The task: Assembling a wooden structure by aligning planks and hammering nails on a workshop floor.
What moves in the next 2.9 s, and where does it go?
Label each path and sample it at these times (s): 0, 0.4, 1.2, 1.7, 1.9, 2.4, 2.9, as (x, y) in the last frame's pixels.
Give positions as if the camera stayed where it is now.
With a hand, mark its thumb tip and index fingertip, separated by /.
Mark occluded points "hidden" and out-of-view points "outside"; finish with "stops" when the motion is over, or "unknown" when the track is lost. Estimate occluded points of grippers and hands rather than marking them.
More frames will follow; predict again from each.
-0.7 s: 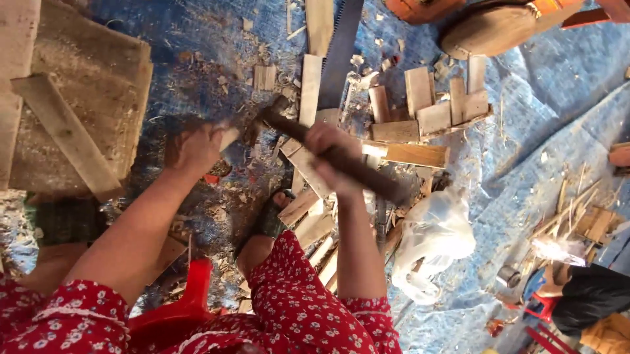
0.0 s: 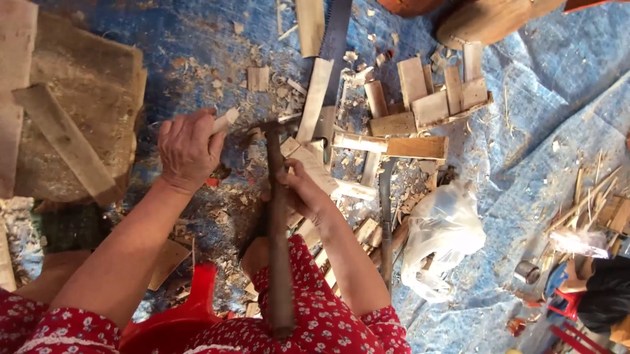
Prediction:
claw hammer: (278, 211) (297, 182) (283, 175) (273, 173) (270, 176) (277, 230) (300, 187)
short wooden plank piece: (215, 126) (206, 128) (204, 134) (209, 139) (207, 138) (223, 126) (213, 126)
left hand: (224, 127)/(212, 121) (206, 126)/(202, 114) (231, 128)/(226, 112) (235, 141)/(226, 113) (236, 138)/(225, 109) (236, 131)/(227, 98) (249, 140)/(255, 128)
right hand: (272, 173)/(277, 163) (299, 147)/(304, 112) (261, 176)/(262, 128) (260, 192)/(271, 153) (263, 191)/(273, 157) (270, 233)/(271, 197) (296, 215)/(292, 178)

